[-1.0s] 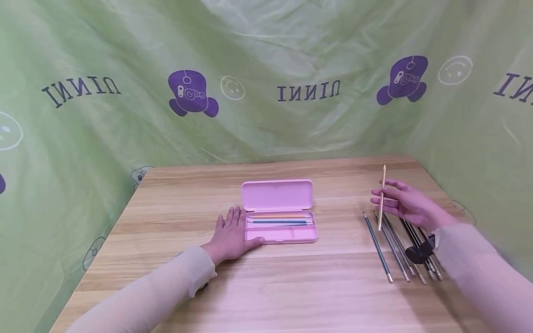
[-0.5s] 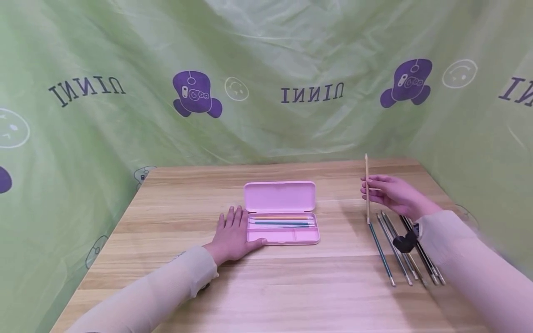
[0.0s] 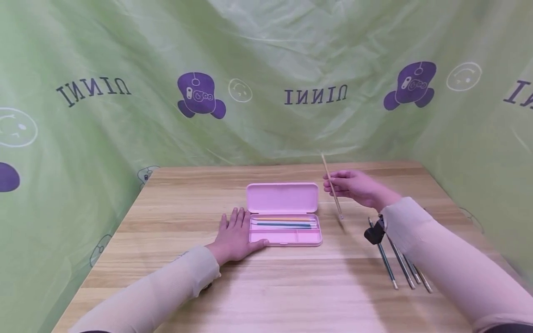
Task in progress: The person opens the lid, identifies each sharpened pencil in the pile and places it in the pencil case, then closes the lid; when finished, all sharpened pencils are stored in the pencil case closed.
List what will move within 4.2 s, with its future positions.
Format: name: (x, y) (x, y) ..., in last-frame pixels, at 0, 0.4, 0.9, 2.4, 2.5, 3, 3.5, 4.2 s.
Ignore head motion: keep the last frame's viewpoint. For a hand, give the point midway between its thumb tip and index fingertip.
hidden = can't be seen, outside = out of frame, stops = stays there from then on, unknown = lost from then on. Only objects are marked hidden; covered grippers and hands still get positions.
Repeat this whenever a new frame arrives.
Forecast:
yellow pencil: (331, 185) (306, 189) (289, 205) (283, 222) stops
right hand: (329, 181) (304, 189) (283, 205) (284, 215) (289, 213) (329, 199) (381, 197) (401, 220)

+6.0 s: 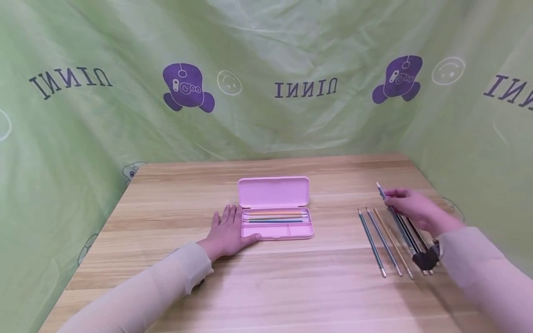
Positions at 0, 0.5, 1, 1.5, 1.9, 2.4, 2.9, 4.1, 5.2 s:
teal pencil: (396, 217) (360, 206) (339, 191) (316, 193) (298, 194) (282, 201) (279, 204) (276, 217) (276, 217)
right hand: (385, 200) (357, 190) (335, 185) (309, 187) (290, 191) (275, 200) (272, 203) (298, 199) (376, 209)

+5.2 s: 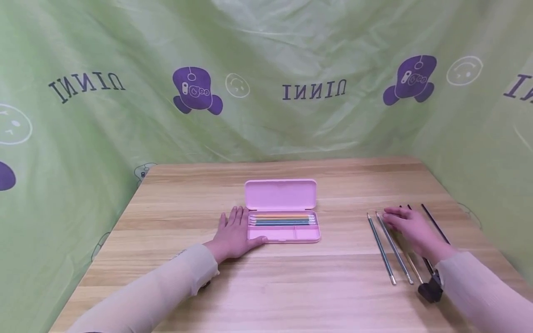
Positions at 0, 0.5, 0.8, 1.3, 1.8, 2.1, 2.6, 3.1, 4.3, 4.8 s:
teal pencil: (394, 247) (392, 249) (390, 249) (389, 248) (390, 242) (378, 226) (340, 207) (311, 200) (283, 205) (283, 208)
right hand: (386, 214) (382, 222) (381, 225) (381, 229) (380, 226) (367, 210) (327, 196) (301, 197) (276, 205) (275, 209)

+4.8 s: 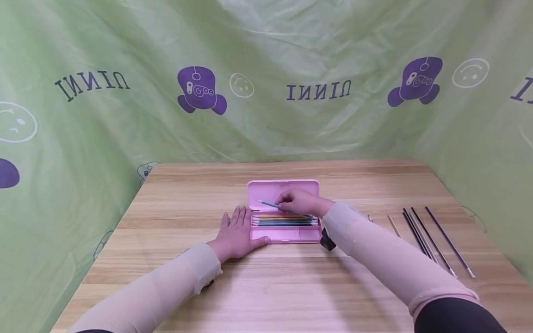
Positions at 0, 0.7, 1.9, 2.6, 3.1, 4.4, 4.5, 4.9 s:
teal pencil: (286, 209) (285, 220) stops
teal pencil: (391, 260) (391, 260) (391, 260) (388, 250) (387, 244) (303, 197) (297, 199) (286, 209)
right hand: (278, 209) (302, 196) (385, 226) (378, 235) (374, 228) (291, 191) (286, 195) (274, 205)

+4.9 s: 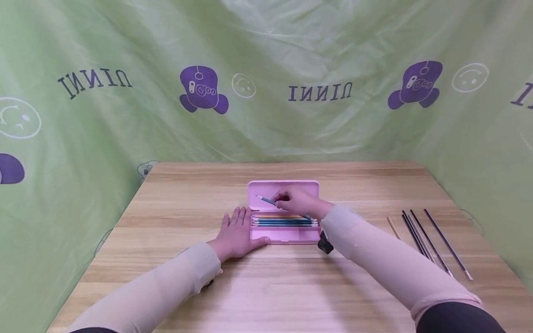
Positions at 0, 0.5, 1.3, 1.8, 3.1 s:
right hand: (274, 205) (272, 214) (280, 209) (316, 213) (309, 207)

